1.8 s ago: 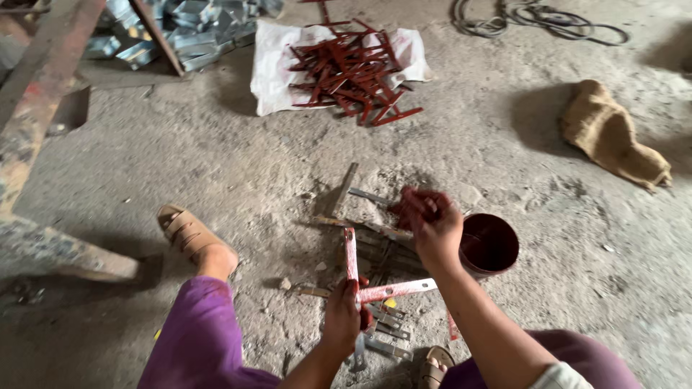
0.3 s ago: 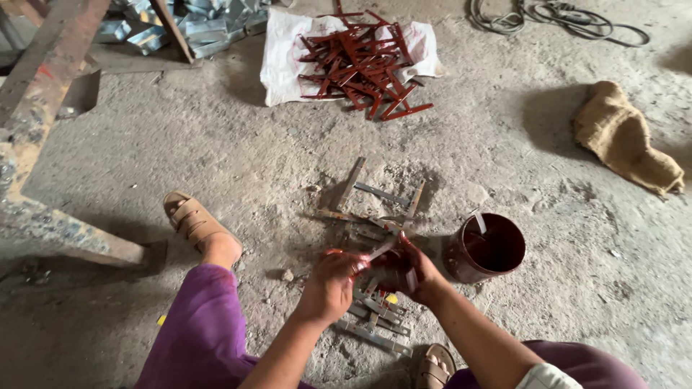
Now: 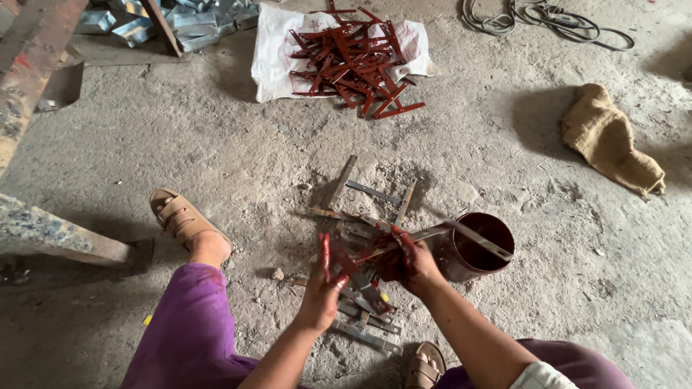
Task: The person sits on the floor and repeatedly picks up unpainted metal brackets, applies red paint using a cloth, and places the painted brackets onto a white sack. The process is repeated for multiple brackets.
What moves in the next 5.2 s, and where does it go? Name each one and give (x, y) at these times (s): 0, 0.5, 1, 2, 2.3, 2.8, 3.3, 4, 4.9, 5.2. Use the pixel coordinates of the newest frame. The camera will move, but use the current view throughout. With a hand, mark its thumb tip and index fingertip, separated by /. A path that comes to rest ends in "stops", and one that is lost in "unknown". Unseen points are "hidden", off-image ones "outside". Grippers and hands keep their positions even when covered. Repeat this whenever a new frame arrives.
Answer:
H-shaped metal bracket: (398, 243) (372, 249) (357, 253) (325, 221) (365, 257) (373, 282) (351, 257) (353, 260) (368, 267) (368, 267)
red paint-soaked cloth: (389, 259) (389, 278) (366, 256) (392, 285) (370, 262) (367, 238) (408, 223) (388, 249) (435, 221) (493, 191)
left hand: (343, 271)/(335, 247) (332, 259)/(346, 249) (346, 256)/(356, 251) (296, 242)/(305, 232) (352, 263)/(358, 250) (353, 285)/(360, 283) (319, 254)/(323, 258) (311, 263)/(320, 260) (308, 263)/(320, 261) (302, 264)/(313, 260)
right hand: (398, 231)/(384, 237) (382, 268)/(379, 273) (370, 261)/(365, 261) (382, 298)/(375, 297) (358, 267)/(361, 258) (366, 254)/(367, 236) (404, 231)/(405, 227) (382, 246)/(377, 248) (432, 218)/(431, 211) (489, 189)/(496, 183)

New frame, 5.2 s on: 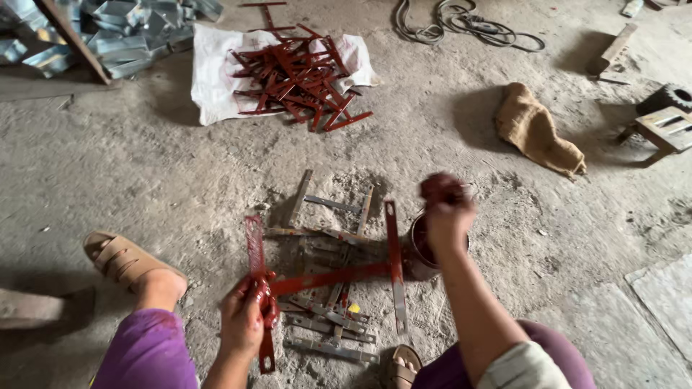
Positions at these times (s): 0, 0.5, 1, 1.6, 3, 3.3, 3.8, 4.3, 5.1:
H-shaped metal bracket: (330, 278) (279, 245) (261, 231) (266, 253) (289, 101) stops
H-shaped metal bracket: hidden hidden hidden hidden (337, 296) (341, 289) (323, 268) (353, 258) (334, 262)
red paint-soaked cloth: (441, 191) (365, 252) (402, 217) (392, 255) (409, 242) (405, 240) (409, 246) (336, 273) (390, 235)
left hand: (261, 284)/(273, 277) (216, 273)/(222, 265) (193, 260)/(203, 257) (210, 276)/(218, 275) (309, 323)/(308, 334) (331, 314)/(331, 325) (292, 269)/(309, 271) (287, 281)/(307, 278) (267, 285)/(299, 278)
right hand: (437, 189)/(444, 184) (365, 261)/(351, 251) (393, 227)/(392, 203) (391, 268)/(386, 253) (414, 229)/(408, 225) (412, 230)/(408, 225) (407, 239)/(406, 227) (340, 280)/(331, 269) (379, 241)/(372, 233)

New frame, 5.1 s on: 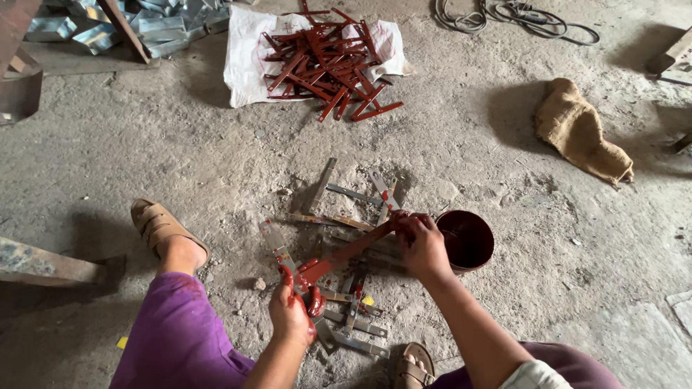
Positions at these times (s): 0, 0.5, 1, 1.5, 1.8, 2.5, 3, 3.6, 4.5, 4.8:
H-shaped metal bracket: (348, 252) (342, 250) (358, 272) (316, 233) (352, 266) (313, 233) (364, 244) (353, 231) (318, 229) (323, 234)
red paint-soaked cloth: (407, 228) (374, 242) (429, 202) (406, 245) (426, 205) (411, 250) (438, 239) (427, 249) (404, 244) (435, 236)
left hand: (280, 271)/(313, 266) (275, 268)/(298, 270) (287, 267)/(310, 276) (243, 252)/(273, 251) (280, 268)/(303, 274) (245, 250)/(278, 251) (328, 283)/(335, 265) (267, 240)/(294, 244) (256, 245)/(271, 248) (261, 247)/(274, 251)
right hand: (395, 234)/(388, 225) (361, 255)/(356, 245) (418, 213)/(412, 197) (400, 257)/(396, 245) (422, 206)/(413, 199) (409, 263)/(397, 252) (464, 213)/(440, 221) (427, 245)/(418, 240) (401, 255)/(390, 247) (429, 233)/(424, 233)

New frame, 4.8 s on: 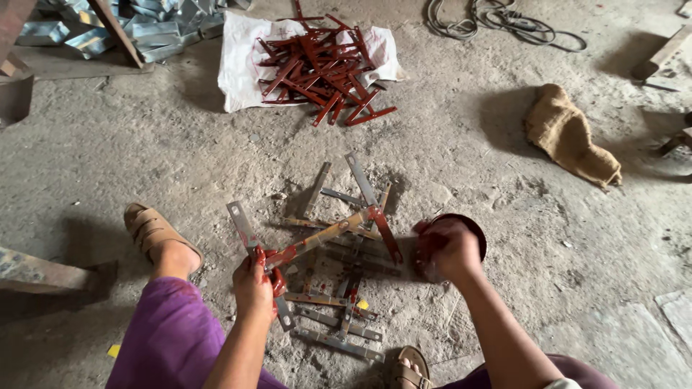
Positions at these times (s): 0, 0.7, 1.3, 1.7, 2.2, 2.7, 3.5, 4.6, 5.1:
H-shaped metal bracket: (320, 238) (349, 263) (329, 240) (324, 236) (316, 240) (362, 246) (363, 258) (362, 278) (366, 270)
red paint-soaked cloth: (432, 242) (421, 246) (414, 243) (454, 225) (402, 253) (340, 270) (336, 272) (338, 267) (332, 280)
left hand: (258, 249)/(272, 254) (288, 262)/(301, 268) (266, 256)/(281, 261) (263, 256)/(279, 259) (261, 259)/(277, 260) (306, 265)/(313, 261) (305, 270)/(313, 270) (319, 286)/(328, 301) (313, 277)/(328, 268)
right hand: (426, 239)/(421, 239) (416, 249)/(416, 245) (421, 256)/(413, 249) (472, 218)/(459, 207) (395, 256)/(393, 248) (348, 269)/(337, 260) (342, 282)/(334, 270) (327, 274)/(328, 273) (332, 291)/(331, 267)

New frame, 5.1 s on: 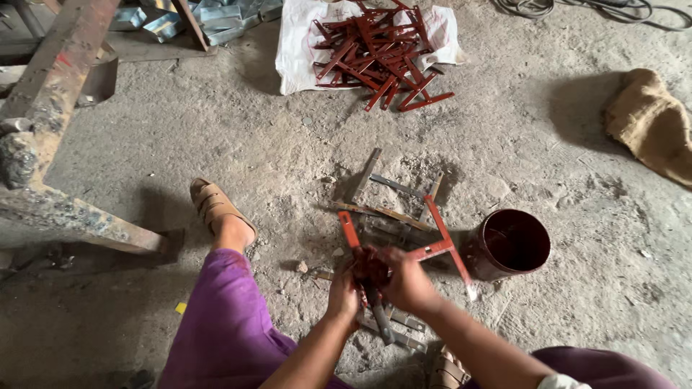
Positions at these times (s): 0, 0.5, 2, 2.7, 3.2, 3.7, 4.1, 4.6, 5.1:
H-shaped metal bracket: (407, 258) (393, 252) hidden hidden hidden hidden hidden hidden hidden
H-shaped metal bracket: hidden hidden (357, 245) (353, 257) (340, 240) (338, 257) (358, 262) (371, 272) (346, 234)
red paint-soaked cloth: (372, 267) (364, 293) (500, 213) (475, 219) (492, 224) (493, 214) (473, 224) (450, 207) (431, 249)
left hand: (353, 263)/(367, 255) (342, 266)/(354, 261) (347, 232)/(354, 239) (344, 287)/(344, 293) (321, 252)/(316, 256) (307, 259)/(310, 266) (318, 258)/(319, 262) (321, 273)/(329, 278) (296, 248)/(307, 252)
right hand: (371, 277)/(371, 254) (360, 297)/(351, 282) (509, 209)/(491, 192) (484, 215)/(477, 205) (502, 215)/(493, 210) (502, 210)/(497, 201) (471, 228)/(481, 215) (444, 215)/(453, 196) (426, 257)/(426, 245)

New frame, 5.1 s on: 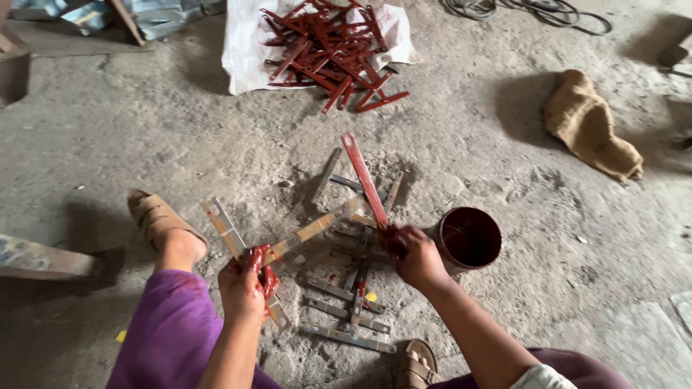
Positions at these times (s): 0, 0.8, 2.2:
H-shaped metal bracket: (310, 231) (285, 210) (332, 244)
red paint-soaked cloth: (396, 242) (417, 244) (371, 232)
left hand: (257, 249)/(269, 252) (212, 248)/(244, 244) (271, 260)/(298, 259)
right hand: (392, 250)/(391, 238) (408, 238)/(409, 237) (367, 242)/(360, 232)

